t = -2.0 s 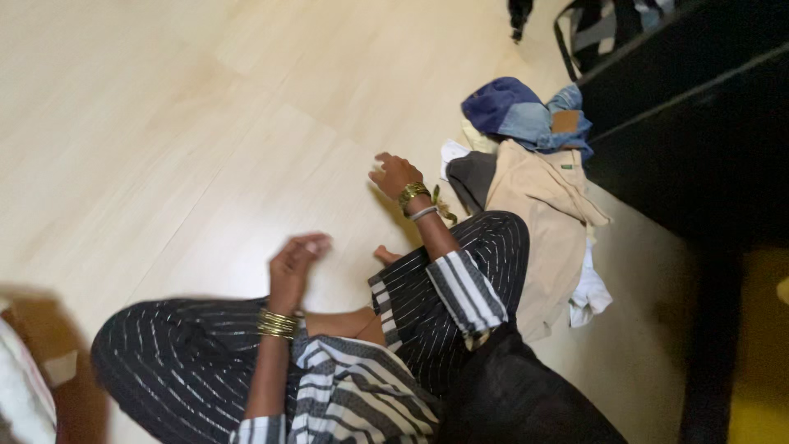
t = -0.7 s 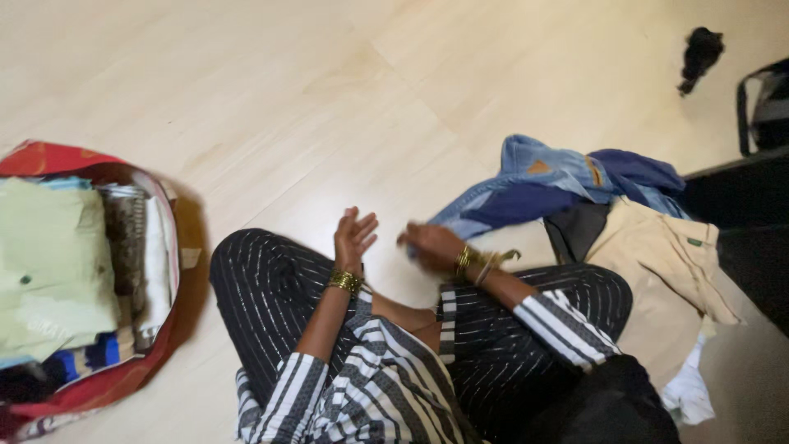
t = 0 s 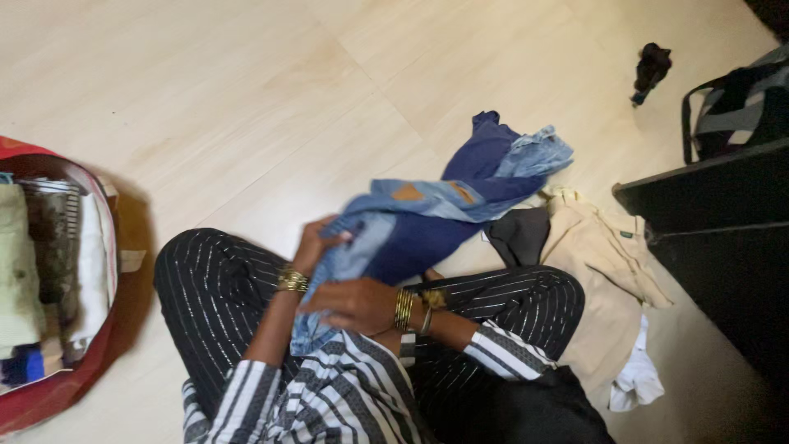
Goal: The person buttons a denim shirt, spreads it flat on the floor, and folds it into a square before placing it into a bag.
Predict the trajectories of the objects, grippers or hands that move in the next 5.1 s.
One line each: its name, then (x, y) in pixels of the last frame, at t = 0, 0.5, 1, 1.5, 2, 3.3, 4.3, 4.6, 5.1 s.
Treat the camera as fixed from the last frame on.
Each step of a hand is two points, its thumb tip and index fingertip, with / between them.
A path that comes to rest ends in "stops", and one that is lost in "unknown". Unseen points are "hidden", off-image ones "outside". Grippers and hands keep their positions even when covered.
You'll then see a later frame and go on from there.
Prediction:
two-tone blue denim shirt: (425, 216) (334, 190) (315, 186) (359, 159) (340, 145) (376, 163) (394, 170) (393, 185) (383, 167)
left hand: (347, 236)/(348, 223) (200, 179)/(210, 154) outside (338, 140)/(297, 106) (279, 172)/(267, 168) (333, 253)/(326, 249) (299, 214)/(300, 205) (279, 176)/(283, 168) (340, 223)/(347, 219)
right hand: (317, 325)/(297, 313) (426, 204)/(438, 146) (403, 212)/(407, 225) (393, 190)/(418, 161) (399, 158)/(418, 138) (446, 195)/(454, 170) (598, 205)/(586, 194) (556, 199)/(555, 191) (404, 237)/(412, 234)

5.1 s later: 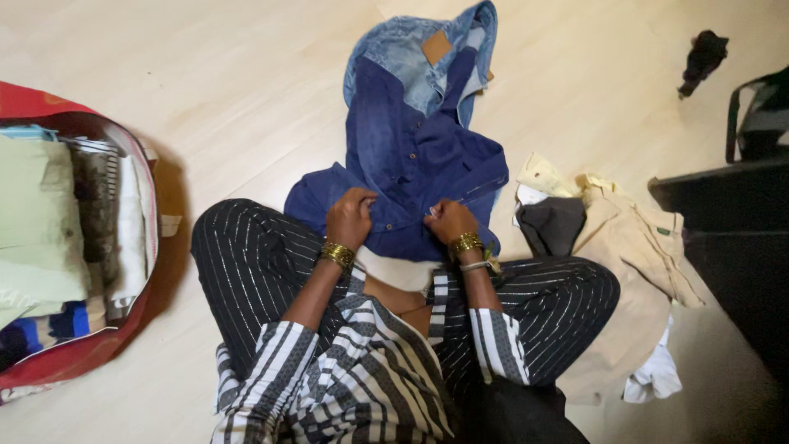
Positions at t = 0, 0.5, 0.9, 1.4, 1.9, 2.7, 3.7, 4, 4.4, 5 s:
left hand: (367, 202)/(374, 198) (378, 228)/(382, 217) (398, 220)/(393, 220) (383, 223)/(381, 220) (383, 223)/(380, 219) (381, 221)/(379, 224) (386, 220)/(390, 225) (386, 222)/(388, 227) (391, 229)/(393, 235) (400, 224)/(404, 239)
right hand: (429, 218)/(437, 215) (425, 211)/(431, 208) (412, 219)/(416, 214) (389, 228)/(393, 224) (394, 227)/(393, 222) (386, 232)/(393, 228) (389, 226)/(398, 217) (392, 229)/(396, 224) (410, 221)/(409, 219) (432, 225)/(441, 225)

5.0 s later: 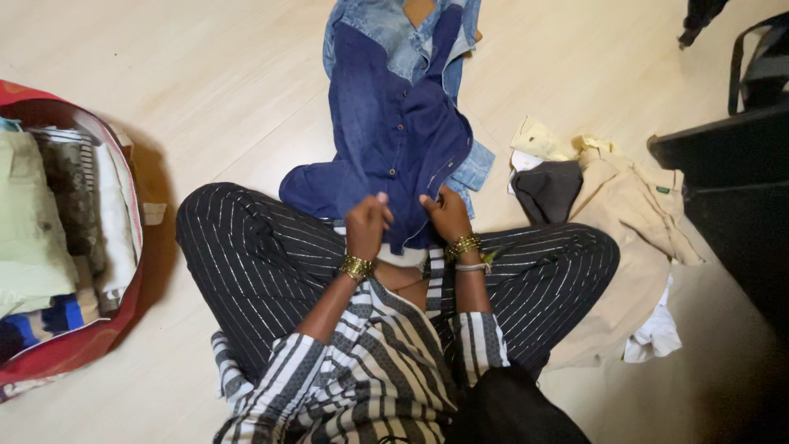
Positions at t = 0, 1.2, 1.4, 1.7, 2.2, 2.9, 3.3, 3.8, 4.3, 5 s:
two-tone blue denim shirt: (394, 123) (391, 118) (391, 127) (398, 125) (394, 125) (393, 123) (383, 123) (382, 119) stops
left hand: (387, 199)/(391, 215) (384, 182)/(381, 154) (380, 251)/(380, 221) (392, 210)/(391, 211) (399, 182)/(399, 165) (379, 188)/(375, 179) (373, 182)/(365, 175) (378, 181)/(369, 180) (373, 181)/(363, 176) (372, 183)/(363, 179)
right hand: (422, 200)/(430, 200) (420, 189)/(421, 186) (428, 180)/(425, 183) (445, 172)/(443, 180) (469, 176)/(470, 175) (382, 189)/(388, 186) (389, 187)/(396, 184) (383, 185)/(390, 180) (382, 189)/(382, 185) (374, 191)/(383, 191)

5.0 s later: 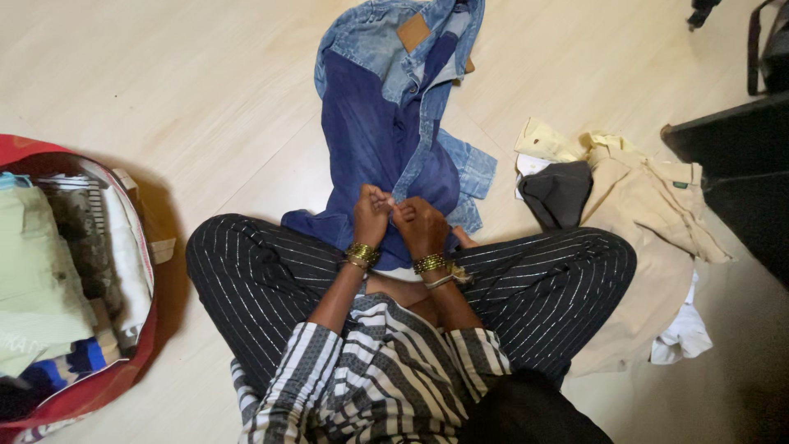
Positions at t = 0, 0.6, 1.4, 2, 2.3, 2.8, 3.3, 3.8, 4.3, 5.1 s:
two-tone blue denim shirt: (392, 133) (394, 136) (408, 127) (400, 129) (399, 131) (390, 137) (397, 140) (396, 144) (402, 141) (407, 149)
left hand: (391, 199)/(382, 196) (393, 199)/(381, 202) (395, 197)/(387, 193) (394, 191)/(391, 192) (401, 193)/(402, 197) (402, 219)/(403, 218) (400, 180)/(403, 182) (394, 188)/(391, 181) (394, 181)/(402, 169) (390, 194)/(387, 188)
right hand: (394, 208)/(404, 207) (401, 207)/(403, 208) (401, 206)/(402, 204) (394, 204)/(399, 202) (401, 204)/(401, 200) (417, 181)/(432, 177) (420, 186)/(431, 173) (431, 178)/(429, 178) (443, 183)/(442, 180) (402, 199)/(405, 191)

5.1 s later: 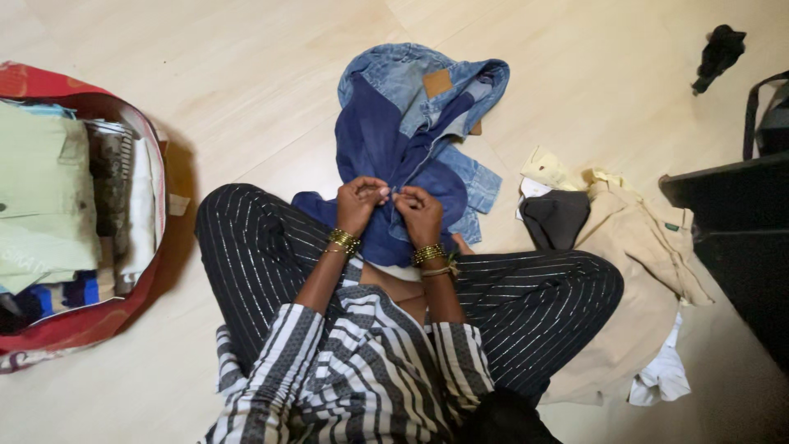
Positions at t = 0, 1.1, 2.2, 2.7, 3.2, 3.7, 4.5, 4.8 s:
two-tone blue denim shirt: (407, 150) (398, 152) (396, 162) (384, 167) (388, 168) stops
left hand: (385, 190)/(383, 185) (390, 194)/(389, 191) (392, 225)/(392, 228) (384, 194)/(387, 181) (366, 175)/(366, 169) (357, 156)/(357, 145) (372, 162)/(369, 160) (382, 174)/(380, 174)
right hand: (396, 197)/(400, 190) (391, 199)/(397, 196) (393, 203)/(412, 194) (408, 194)/(413, 193) (408, 202)/(414, 204) (408, 201)/(414, 210) (414, 183)/(417, 185) (389, 197)/(397, 194)

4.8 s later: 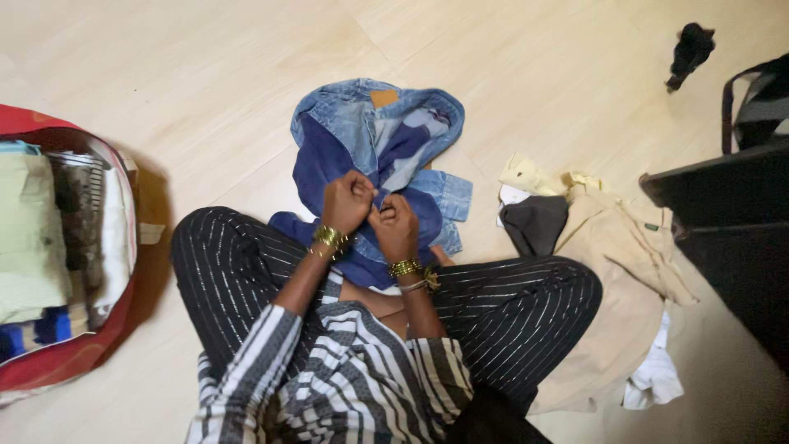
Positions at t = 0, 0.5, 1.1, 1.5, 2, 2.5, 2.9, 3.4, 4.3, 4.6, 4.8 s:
left hand: (367, 187)/(365, 187) (371, 221)/(370, 215) (364, 217)/(361, 214) (363, 216)/(362, 214) (372, 211)/(366, 209) (372, 212)/(369, 209) (369, 211)/(368, 209) (370, 215)/(367, 213) stops
right hand: (375, 210)/(383, 207) (378, 225)/(387, 223) (377, 227)/(377, 222) (376, 225)/(377, 224) (379, 217)/(388, 214) (381, 216)/(389, 214) (383, 220)/(387, 217) (383, 226)/(384, 223) (371, 222)/(379, 223) stops

